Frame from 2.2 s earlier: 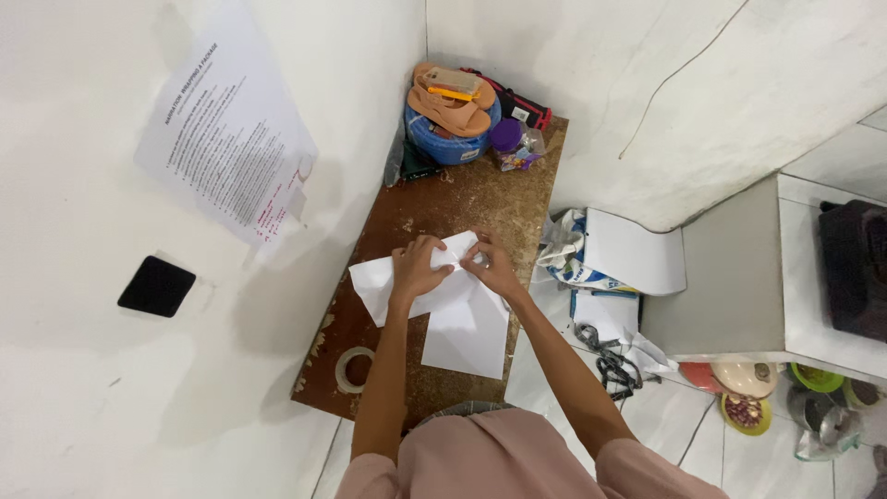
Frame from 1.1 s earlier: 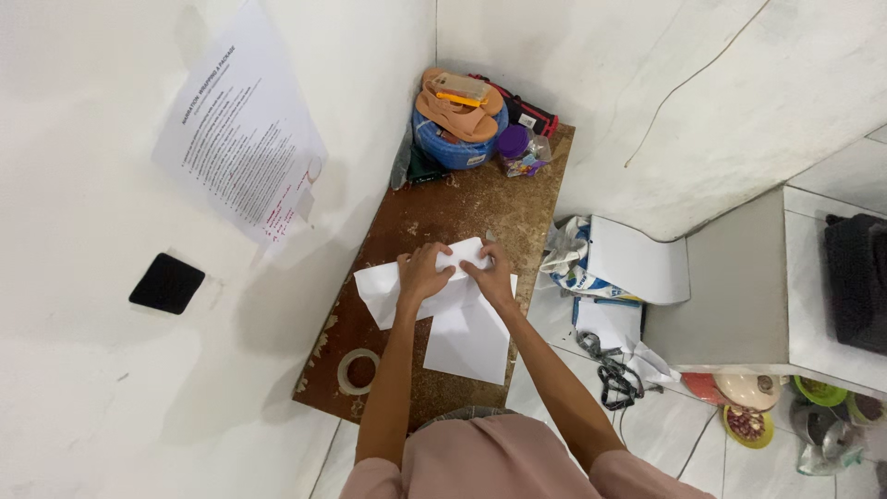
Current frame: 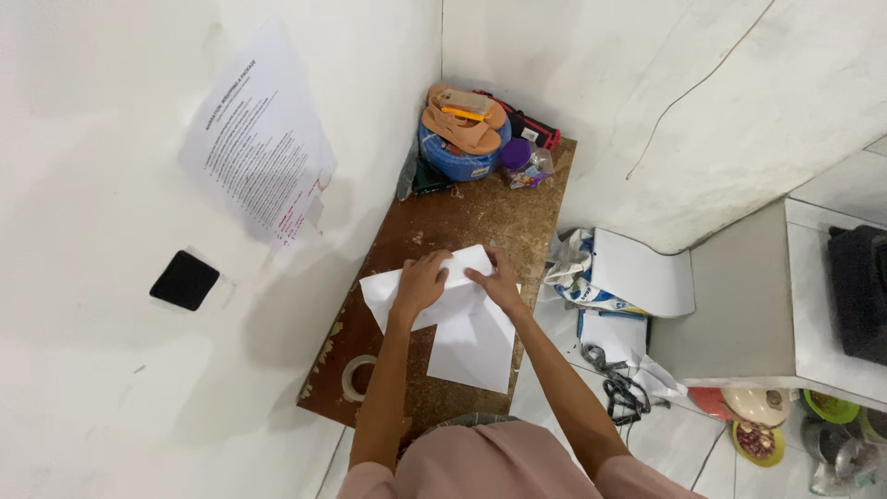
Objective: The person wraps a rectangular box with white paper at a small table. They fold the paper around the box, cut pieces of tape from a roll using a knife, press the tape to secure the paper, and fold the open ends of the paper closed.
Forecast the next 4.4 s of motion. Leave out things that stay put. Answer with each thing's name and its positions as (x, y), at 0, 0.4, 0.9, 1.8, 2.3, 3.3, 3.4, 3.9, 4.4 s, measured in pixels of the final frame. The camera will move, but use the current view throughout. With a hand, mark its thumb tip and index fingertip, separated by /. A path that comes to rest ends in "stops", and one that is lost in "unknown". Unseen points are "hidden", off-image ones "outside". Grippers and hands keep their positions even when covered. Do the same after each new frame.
roll of clear tape: (362, 377) (362, 377) (362, 377) (363, 376) (396, 347) (497, 323) (500, 318) (490, 309) (489, 310)
left hand: (445, 273)/(448, 256) (359, 294)/(353, 292) (390, 321)/(367, 299) (392, 386)/(352, 353) (424, 364)/(372, 328) (501, 354)/(486, 311) (500, 350)/(487, 306) (495, 337)/(478, 298) (493, 336)/(478, 305)
right hand: (470, 271)/(482, 250) (483, 272)/(489, 263) (477, 310)/(484, 284) (477, 361)/(479, 322) (449, 364)/(448, 327) (488, 352)/(508, 323) (489, 346)/(509, 318) (483, 336)/(506, 301) (482, 337)/(508, 308)

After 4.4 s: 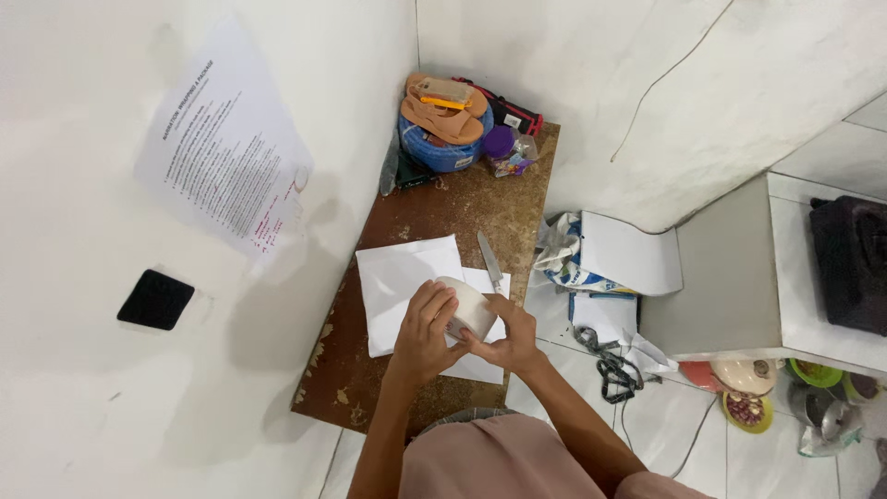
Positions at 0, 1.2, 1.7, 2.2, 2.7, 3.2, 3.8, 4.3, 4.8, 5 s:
roll of clear tape: (466, 309) (441, 350) (404, 357) (379, 352) (388, 354) (408, 364) (452, 381) (466, 380) (469, 364) (471, 353)
left hand: (475, 333)/(455, 304) (451, 370)/(430, 342) (431, 372)/(394, 346) (408, 372)/(370, 342) (417, 383)/(383, 339) (430, 383)/(406, 340) (453, 386)/(429, 333) (464, 377)/(445, 327) (463, 369)/(442, 319) (462, 364)/(446, 317)
right hand: (463, 334)/(487, 304) (443, 368)/(469, 330) (416, 369)/(431, 333) (392, 371)/(416, 328) (426, 355)/(425, 330) (442, 349)/(448, 347) (471, 354)/(469, 336) (475, 342)/(479, 337) (482, 342)/(484, 337) (483, 339)/(486, 333)

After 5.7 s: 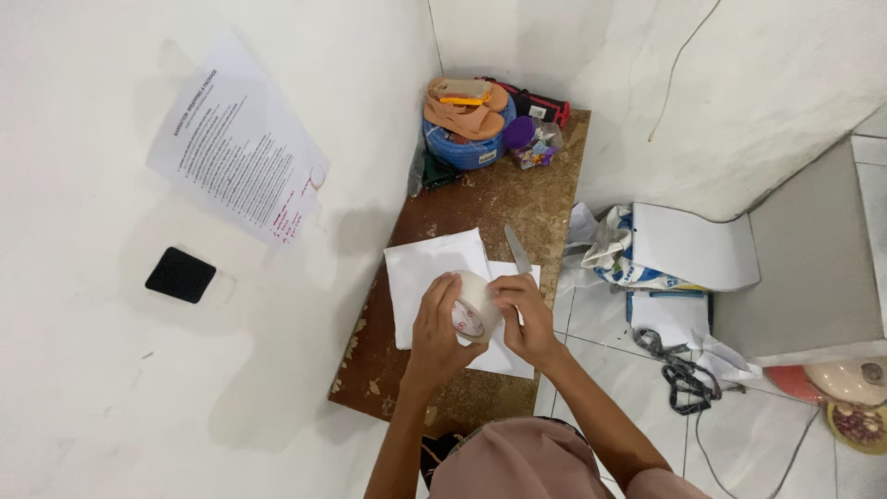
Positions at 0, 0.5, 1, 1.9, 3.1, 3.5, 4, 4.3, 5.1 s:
roll of clear tape: (471, 306) (472, 294) (478, 311) (479, 314) (455, 299) (451, 303) (447, 303) (448, 303) (394, 361)
knife with white handle: (518, 254) (518, 254) (518, 254) (513, 239) (500, 264) (492, 264) (492, 264) (505, 261) (501, 251)
left hand: (484, 337)/(459, 283) (497, 325)/(452, 263) (489, 307)/(464, 276) (487, 330)/(471, 275) (473, 330)/(449, 263) (472, 332)/(449, 266) (468, 330)/(447, 264) (470, 334)/(444, 265) (416, 355)/(373, 325)
right hand: (497, 299)/(496, 299) (499, 270)/(493, 269) (486, 248)/(482, 249) (496, 254)/(513, 223) (551, 278)/(549, 268) (539, 278)/(539, 268) (541, 277)/(543, 267) (558, 269)/(560, 262) (514, 284)/(524, 273)

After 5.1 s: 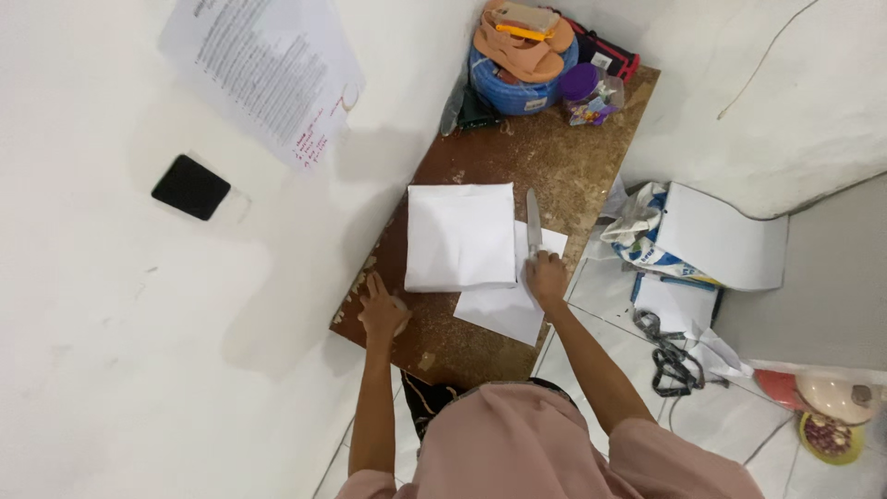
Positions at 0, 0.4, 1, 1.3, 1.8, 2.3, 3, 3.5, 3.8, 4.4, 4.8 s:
box wrapped in white paper: (460, 237) (460, 237) (460, 237) (460, 237) (460, 237) (458, 235) (464, 238) (456, 221) (447, 223) (434, 212) (435, 211)
knife with white handle: (535, 231) (507, 242) stops
cut piece of clear tape: hidden hidden (479, 284) (478, 287) (479, 279) (533, 238) (555, 205) (547, 172) (507, 187) (421, 218) (427, 223)
left hand: (414, 311)/(373, 274) (421, 274)/(411, 265) (475, 287)/(474, 280) (474, 294)/(471, 284) (466, 286)/(465, 280) (424, 292)/(397, 269) (418, 255)/(402, 265) (425, 238)/(396, 213) (417, 229)/(394, 209) (429, 243)/(405, 222) (430, 241)/(416, 230)
right hand: (528, 260)/(540, 250) (520, 263)/(526, 255) (486, 285)/(489, 282) (487, 286)/(489, 287) (492, 278)/(493, 278) (509, 284)/(535, 236) (512, 248)/(565, 191) (498, 210)/(552, 163) (484, 223)/(491, 193) (442, 252)/(434, 217) (449, 240)/(436, 217)

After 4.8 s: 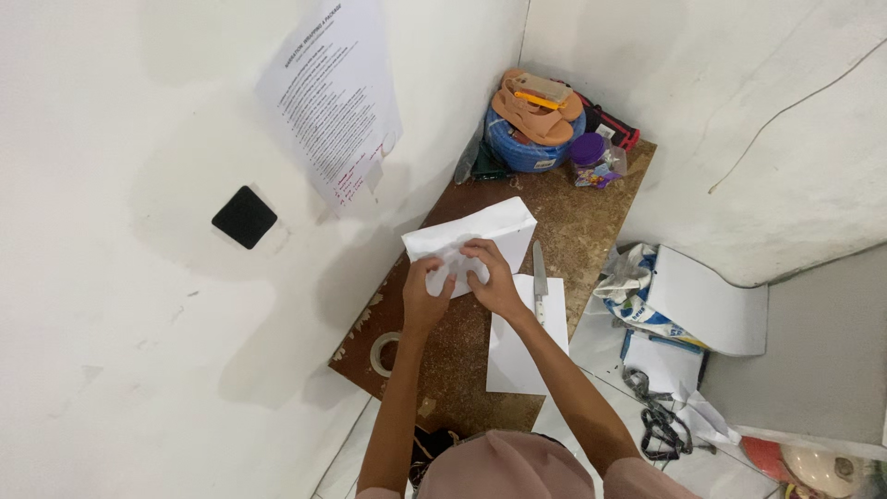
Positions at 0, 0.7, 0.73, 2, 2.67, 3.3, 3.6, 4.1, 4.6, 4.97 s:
left hand: (452, 274)/(439, 263) (437, 257)/(431, 256) (437, 257)/(431, 257) (434, 256)/(426, 241) (440, 264)/(429, 256) (437, 266)/(415, 238) (433, 258)/(422, 255) (433, 256)/(423, 258) (429, 254)/(410, 244) (426, 251)/(406, 239)
right hand: (471, 275)/(461, 252) (455, 255)/(461, 251) (454, 254)/(460, 251) (452, 255)/(457, 253) (448, 260)/(451, 247) (449, 258)/(455, 252) (446, 256)/(452, 251) (446, 249)/(452, 247) (446, 250)/(457, 234) (448, 240)/(457, 228)

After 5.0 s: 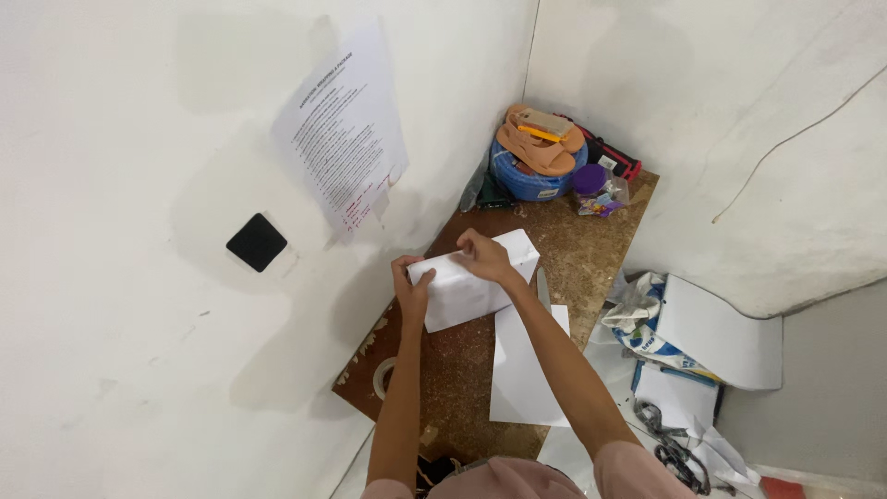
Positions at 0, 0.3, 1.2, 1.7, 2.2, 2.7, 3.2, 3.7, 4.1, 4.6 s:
left hand: (432, 272)/(413, 261) (435, 273)/(411, 257) (423, 288)/(416, 288) (418, 282)/(416, 280) (416, 281)/(408, 271) (413, 275)/(412, 277) (418, 291)/(415, 276) (417, 286)/(408, 276) (444, 318)/(403, 272) (435, 314)/(404, 268)
right hand: (454, 261)/(462, 249) (452, 263)/(461, 250) (451, 287)/(453, 251) (448, 283)/(453, 251) (450, 287)/(452, 251) (453, 290)/(449, 252) (455, 291)/(451, 253) (456, 291)/(452, 252) (465, 288)/(464, 250) (502, 304)/(511, 263)

